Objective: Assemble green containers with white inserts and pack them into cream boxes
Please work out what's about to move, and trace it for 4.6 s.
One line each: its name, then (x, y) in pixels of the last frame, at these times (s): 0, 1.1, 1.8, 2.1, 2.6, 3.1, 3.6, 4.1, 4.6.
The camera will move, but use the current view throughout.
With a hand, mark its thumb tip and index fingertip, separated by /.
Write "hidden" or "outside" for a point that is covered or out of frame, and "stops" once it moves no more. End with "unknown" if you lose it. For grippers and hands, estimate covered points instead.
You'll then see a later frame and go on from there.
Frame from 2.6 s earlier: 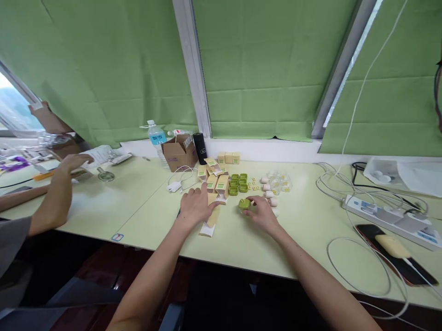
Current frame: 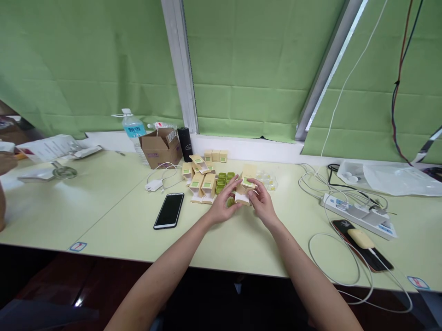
cream paper box: (244, 188) (239, 188) (239, 187) (232, 185) (224, 181) (229, 201) (232, 205) (232, 204) (233, 209)
assembled green container: (234, 208) (234, 208) (234, 208) (234, 208) (232, 204) (255, 189) (249, 191) (250, 189) (237, 196)
left hand: (243, 204)/(243, 181) (239, 194)/(233, 187) (239, 195)/(231, 181) (239, 193)/(226, 177) (228, 187)/(217, 172) (228, 205)/(231, 192) (226, 191)/(224, 186) (232, 198)/(236, 198) (238, 202)/(238, 201)
right hand: (248, 191)/(247, 181) (241, 199)/(240, 185) (244, 196)/(245, 182) (237, 205)/(247, 183) (233, 211)/(233, 197) (252, 193)/(254, 184) (248, 196)/(248, 186) (251, 193)/(253, 183) (238, 201)/(238, 188)

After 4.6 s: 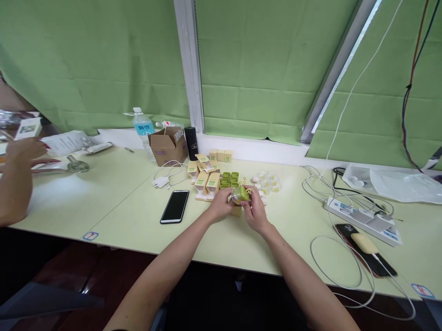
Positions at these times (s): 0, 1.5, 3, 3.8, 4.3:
left hand: (241, 201)/(241, 200) (234, 201)/(245, 189) (240, 198)/(239, 199) (238, 207)/(237, 207) (238, 207)/(236, 211)
right hand: (241, 199)/(242, 187) (247, 201)/(243, 202) (248, 199)/(248, 196) (247, 206)/(248, 208) (248, 206)/(247, 213)

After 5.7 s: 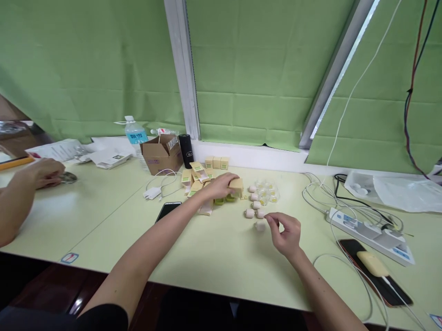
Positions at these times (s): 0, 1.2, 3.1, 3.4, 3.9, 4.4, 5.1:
cream paper box: (236, 188) (232, 162) stops
green square container: (219, 200) (219, 200) (219, 200) (219, 200) (221, 198) (229, 195) (228, 199)
left hand: (234, 192)/(239, 180) (241, 176)/(237, 168) (220, 206)/(222, 205) (220, 205)/(224, 206) (222, 201)/(224, 201) (234, 200)/(234, 190) (234, 204)/(228, 186)
right hand: (269, 218)/(266, 224) (257, 235)/(250, 238) unknown

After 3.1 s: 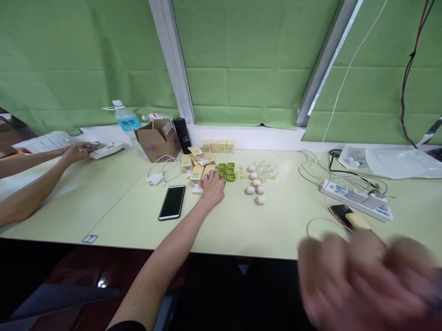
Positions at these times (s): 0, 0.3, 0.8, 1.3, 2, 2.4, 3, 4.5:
green square container: (222, 178) (222, 178) (223, 176) (229, 173) (229, 175) (232, 176) (238, 181) (242, 184)
small yellow piece: hidden hidden hidden (248, 169) (248, 171) (248, 170) (242, 178) hidden
left hand: (221, 186)/(222, 185) (221, 185)/(225, 186) (223, 181)/(225, 180) (234, 179)/(233, 169) (234, 182)/(227, 166) (231, 175)/(233, 170) (237, 179)/(242, 174) (240, 184)/(245, 177)

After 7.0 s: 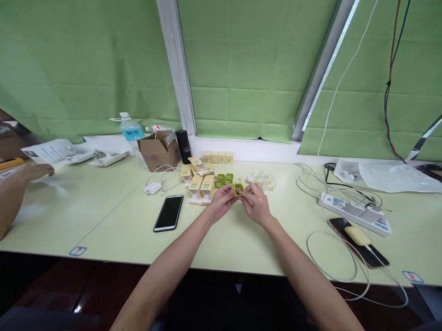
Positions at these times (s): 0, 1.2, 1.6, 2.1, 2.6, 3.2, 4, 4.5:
white rounded insert: hidden (248, 201) (247, 201) (248, 189) (246, 193) (246, 193) (238, 189) (241, 195)
left hand: (235, 191)/(237, 187) (232, 187)/(233, 180) (240, 194)/(234, 179) (231, 185)/(233, 181) (238, 190)/(237, 184) (243, 194)/(239, 188) (239, 190)/(241, 182) (244, 199)/(246, 187)
right hand: (241, 196)/(234, 190) (250, 202)/(249, 201) (250, 203)/(249, 201) (246, 189)/(248, 188) (244, 191)/(245, 192) (245, 190)/(245, 193) (244, 197)/(244, 185) (245, 198)/(237, 191)

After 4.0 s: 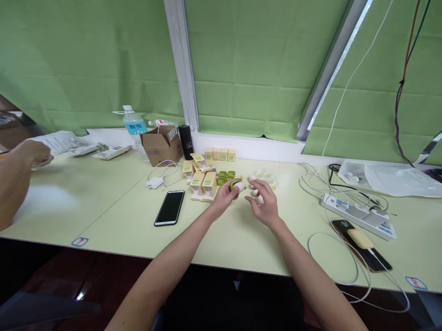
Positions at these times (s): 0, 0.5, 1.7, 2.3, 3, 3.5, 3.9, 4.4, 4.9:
left hand: (241, 188)/(243, 180) (246, 197)/(248, 185) (245, 193)/(247, 183) (246, 194)/(247, 183) (247, 193)/(248, 185) (246, 191)/(246, 183) (247, 193)/(246, 181) (247, 192)/(246, 183) (240, 204)/(245, 190)
right hand: (246, 195)/(247, 183) (247, 196)/(239, 189) (246, 197)/(241, 186) (247, 197)/(241, 186) (247, 198)/(242, 187) (247, 197)/(241, 186) (246, 197)/(241, 186) (246, 196)/(240, 185) (243, 198)/(238, 188)

